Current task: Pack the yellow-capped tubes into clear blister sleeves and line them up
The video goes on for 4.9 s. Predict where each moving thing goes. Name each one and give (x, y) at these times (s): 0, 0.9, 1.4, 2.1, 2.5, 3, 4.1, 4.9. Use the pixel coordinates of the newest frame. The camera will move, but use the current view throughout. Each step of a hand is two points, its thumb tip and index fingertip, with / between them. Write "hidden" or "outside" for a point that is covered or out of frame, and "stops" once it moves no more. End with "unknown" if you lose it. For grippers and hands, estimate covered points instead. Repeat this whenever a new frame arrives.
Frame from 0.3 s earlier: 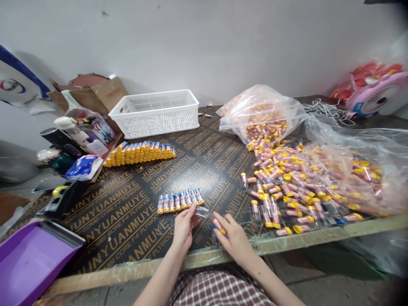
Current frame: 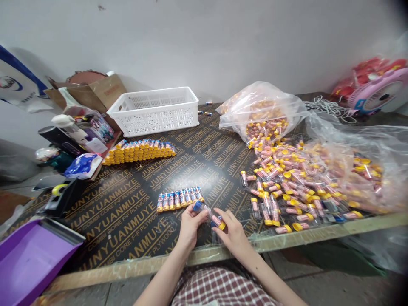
yellow-capped pink tube: (217, 221) (219, 228) (217, 226) (146, 203) (154, 203) stops
clear sleeve with blue top: (202, 209) (217, 223) (216, 222) (145, 200) (154, 202) stops
yellow-capped pink tube: (255, 208) (255, 208) (255, 208) (255, 208) (254, 205) (239, 213) (217, 221) (220, 229)
clear sleeve with blue top: hidden hidden hidden hidden hidden (215, 224) (203, 210) (218, 223)
left hand: (208, 210)/(204, 206) (221, 222)/(224, 225) (220, 221)/(222, 224) (158, 197)/(151, 203) (185, 203)/(184, 205) (213, 227)/(212, 226) (198, 204)/(199, 208) (220, 219)/(223, 221)
right hand: (217, 227)/(213, 210) (226, 241)/(219, 207) (225, 240)/(221, 206) (231, 215)/(231, 197) (250, 206)/(252, 199) (246, 217)/(239, 202) (225, 230)/(217, 219) (228, 240)/(218, 208)

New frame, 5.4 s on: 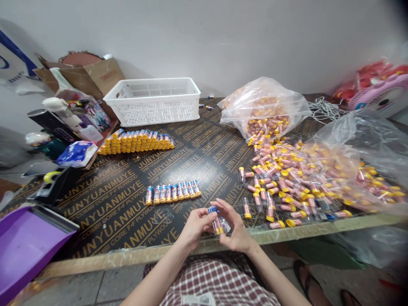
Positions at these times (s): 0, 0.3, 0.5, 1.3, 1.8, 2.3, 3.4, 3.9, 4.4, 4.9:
yellow-capped pink tube: (216, 223) (216, 222) (213, 220) (152, 194) stops
clear sleeve with blue top: (215, 218) (215, 217) (212, 215) (153, 191) stops
yellow-capped pink tube: (247, 208) (247, 208) (247, 208) (247, 208) hidden hidden hidden (239, 197) (220, 221) (211, 213)
clear sleeve with blue top: hidden hidden hidden hidden hidden hidden (215, 213) (211, 203) (204, 206) (201, 202)
left hand: (218, 214)/(219, 216) (218, 214)/(217, 217) (215, 212)/(215, 216) (156, 186)/(152, 194) (198, 191)/(196, 189) (212, 214)/(214, 211) (213, 218)/(211, 221) (210, 201)/(208, 204) (199, 199)/(199, 205) (204, 200)/(202, 200)
right hand: (223, 234)/(218, 202) (223, 234)/(219, 201) (218, 230)/(215, 199) (204, 191)/(206, 179) unknown

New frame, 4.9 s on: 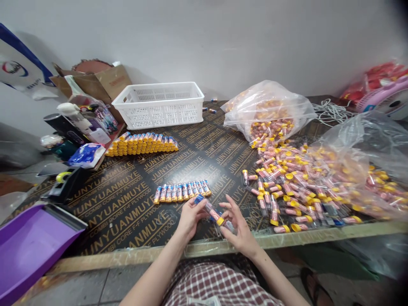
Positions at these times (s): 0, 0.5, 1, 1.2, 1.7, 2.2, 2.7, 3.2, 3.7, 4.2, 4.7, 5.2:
yellow-capped pink tube: (214, 214) (219, 222) (219, 223) (208, 216) (150, 199) stops
clear sleeve with blue top: (204, 204) (218, 217) (217, 217) (206, 212) (151, 196) stops
yellow-capped pink tube: hidden hidden hidden hidden hidden hidden hidden (230, 208) (220, 218) (216, 223) stops
clear sleeve with blue top: hidden hidden hidden hidden hidden (218, 217) (215, 213) (204, 202) (207, 207) (214, 216) (218, 219) (218, 218)
yellow-capped pink tube: (245, 177) (245, 177) (245, 177) (245, 177) (238, 181) (235, 204) (233, 202) (239, 198) stops
left hand: (207, 201)/(205, 201) (223, 217)/(223, 219) (223, 219)/(224, 221) (211, 210)/(210, 213) (155, 189)/(148, 200) (218, 221)/(212, 221) (215, 214)/(207, 211) (202, 200)/(201, 204) (200, 198)/(201, 203) (219, 214)/(219, 213) (222, 217)/(222, 217) (222, 218)/(222, 219)
right hand: (221, 225)/(226, 197) (225, 233)/(219, 201) (222, 235)/(221, 202) (216, 227)/(219, 193) (239, 185)/(239, 183) (240, 212)/(237, 205) (239, 209)/(235, 193) (233, 214)/(230, 206) (226, 223)/(219, 210) (223, 232)/(220, 202) (225, 236)/(218, 204) (226, 238)/(221, 202)

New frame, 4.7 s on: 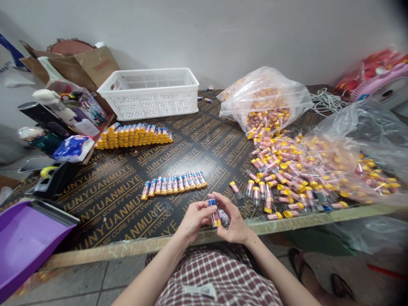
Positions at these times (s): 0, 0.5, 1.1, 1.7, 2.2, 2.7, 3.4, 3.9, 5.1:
yellow-capped pink tube: (215, 214) (215, 214) (164, 186) (138, 191) stops
clear sleeve with blue top: (214, 209) (214, 209) (166, 184) (139, 190) stops
yellow-capped pink tube: (235, 189) (235, 189) (235, 189) (235, 189) (240, 189) (236, 202) (218, 202) (209, 209) (214, 214)
clear sleeve with blue top: hidden hidden hidden hidden (216, 209) (216, 208) (199, 194) (204, 199) (212, 209)
left hand: (217, 208)/(218, 207) (217, 209)/(218, 210) (178, 186)/(171, 189) (177, 186)/(176, 190) (210, 211)/(210, 213) (212, 207)/(206, 208) (195, 189)/(195, 193) (208, 199)/(206, 194) (217, 209)/(213, 211)
right hand: (221, 225)/(214, 195) (222, 227)/(217, 193) (220, 208)/(229, 180) (237, 190)/(237, 184) (235, 190)/(233, 178) (236, 203)/(230, 199) (228, 214)/(223, 205) (219, 217)/(213, 200) (218, 226)/(219, 193)

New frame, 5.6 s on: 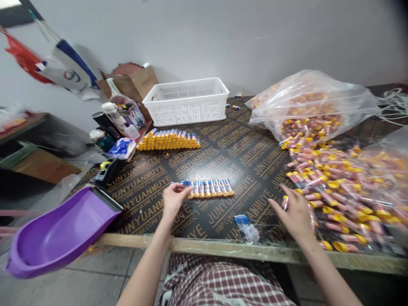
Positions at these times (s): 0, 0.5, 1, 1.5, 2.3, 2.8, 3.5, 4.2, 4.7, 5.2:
yellow-capped pink tube: (180, 187) (163, 192) stops
clear sleeve with blue top: (183, 185) (164, 190) stops
yellow-capped pink tube: (285, 203) (278, 203) (275, 208) (268, 216) (247, 217) (243, 225) (248, 231) (229, 189) (229, 186) (229, 186)
clear sleeve with blue top: hidden hidden (243, 222) (246, 221) (230, 206) (239, 215) (246, 225) (229, 186) stops
left hand: (192, 189)/(187, 190) (173, 183)/(171, 188) (241, 222)/(239, 223) (241, 217)/(235, 217) (227, 199)/(225, 204) (245, 217)/(243, 214) (252, 226)/(250, 227) (238, 189)/(228, 182) (241, 197)/(234, 199) (241, 221)/(239, 223)
right hand: (270, 202)/(279, 187) (277, 204)/(276, 194) (271, 210)/(277, 191) (267, 219)/(265, 215) (258, 231)/(252, 219) (253, 233)/(253, 209) (252, 243)/(254, 209) (245, 199)/(250, 181) (249, 193)/(252, 179) (288, 210)/(281, 199)

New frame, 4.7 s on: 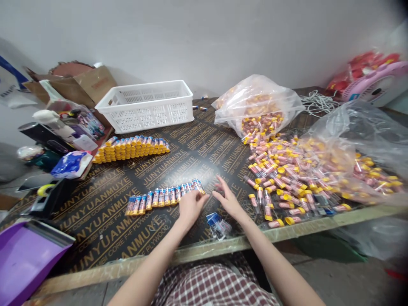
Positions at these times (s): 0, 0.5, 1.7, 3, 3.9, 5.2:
yellow-capped pink tube: (254, 202) hidden (220, 214) (218, 226) (193, 188) (190, 189)
clear sleeve with blue top: hidden (214, 220) (202, 207) (215, 221) (192, 185) (190, 187)
left hand: (209, 197)/(204, 199) (212, 219)/(211, 222) (197, 200)/(197, 206) (221, 222)/(220, 220) (198, 184)/(188, 178) (209, 213)/(201, 211)
right hand: (217, 191)/(218, 177) (251, 199)/(246, 190) (229, 224)/(224, 214) (223, 237)/(224, 202) (208, 190)/(209, 178) (231, 199)/(232, 198)

